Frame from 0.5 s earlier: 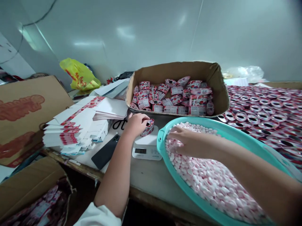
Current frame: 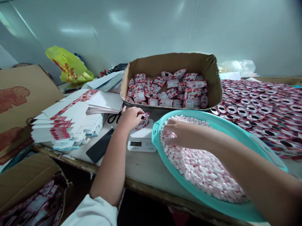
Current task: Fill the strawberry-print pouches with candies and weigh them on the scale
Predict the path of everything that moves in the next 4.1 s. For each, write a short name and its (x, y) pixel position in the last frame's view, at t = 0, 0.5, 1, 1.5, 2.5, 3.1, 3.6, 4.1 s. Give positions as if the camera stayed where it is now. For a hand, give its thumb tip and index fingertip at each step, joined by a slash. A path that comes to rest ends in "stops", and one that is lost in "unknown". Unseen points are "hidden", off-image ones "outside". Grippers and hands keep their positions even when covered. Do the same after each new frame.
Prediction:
strawberry-print pouch: (143, 121) (143, 120) (144, 120) (144, 120) (143, 120) (146, 117) outside hidden
left hand: (142, 114)/(144, 115) (143, 114)/(146, 116) (143, 114)/(147, 112) (143, 114)/(145, 114) (139, 111)/(139, 110) (148, 122)/(146, 116) (212, 106)/(202, 89) (135, 116)/(133, 114)
right hand: (170, 138)/(167, 137) (171, 138)/(166, 137) (172, 136)/(167, 139) (171, 139)/(166, 139) (171, 141)/(165, 139) (168, 122)/(164, 109) outside/(276, 103) unknown

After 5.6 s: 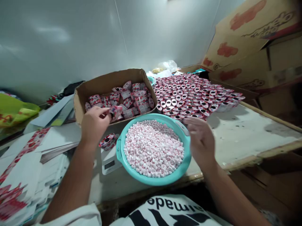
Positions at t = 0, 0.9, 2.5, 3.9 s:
strawberry-print pouch: (116, 113) (140, 137) stops
left hand: (110, 114)/(110, 111) (146, 146)/(137, 125) (145, 144)/(138, 128) (146, 143)/(139, 128)
right hand: (188, 128)/(188, 118) (153, 156)/(144, 135) (142, 133)/(140, 131) (144, 133)/(142, 132)

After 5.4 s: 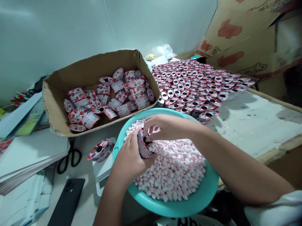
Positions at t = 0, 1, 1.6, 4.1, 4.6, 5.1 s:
strawberry-print pouch: (145, 144) (144, 143) (143, 142) hidden hidden (135, 138)
right hand: (148, 139)/(146, 138) (148, 146)/(142, 136) (144, 139)/(145, 138) unknown

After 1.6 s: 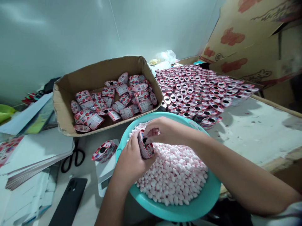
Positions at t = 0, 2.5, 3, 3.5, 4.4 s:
strawberry-print pouch: (146, 145) hidden hidden (139, 140) (140, 146)

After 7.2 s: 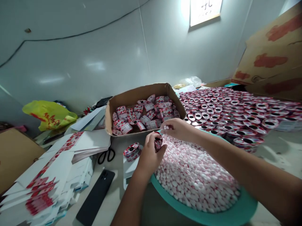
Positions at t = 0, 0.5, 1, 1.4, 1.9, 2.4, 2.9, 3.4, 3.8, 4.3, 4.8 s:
handful of pink-white candies: (166, 127) (166, 128) (164, 128) (163, 128) (161, 131) (160, 130) (160, 131) hidden hidden hidden hidden
left hand: (164, 145)/(161, 138) (167, 148)/(159, 132) (170, 151)/(157, 130) (170, 151)/(160, 133) (171, 151)/(158, 133) (171, 151)/(159, 134) (171, 151)/(159, 134) (172, 151)/(156, 130) (172, 151)/(156, 130) (171, 151)/(159, 132) (171, 150)/(165, 137)
right hand: (162, 131)/(162, 132) (160, 131)/(160, 132) (159, 131)/(157, 133) (158, 131)/(156, 132) (154, 133)/(153, 134) (154, 133)/(154, 135) (154, 135)/(154, 136) (163, 133)/(162, 135) (166, 138)/(166, 139) (166, 138)/(163, 140) (163, 140)/(162, 141)

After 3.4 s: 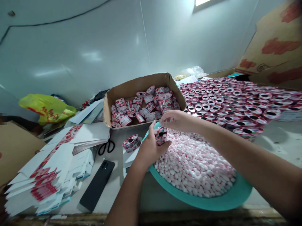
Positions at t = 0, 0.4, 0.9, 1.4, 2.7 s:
left hand: (170, 142)/(155, 121) (171, 141)/(155, 121) (170, 141)/(158, 123) (169, 141)/(164, 128) (128, 138)/(125, 136)
right hand: (162, 124)/(161, 127) (165, 129)/(165, 130) (164, 130)/(162, 131) (162, 131)/(161, 132) (164, 133)/(159, 128)

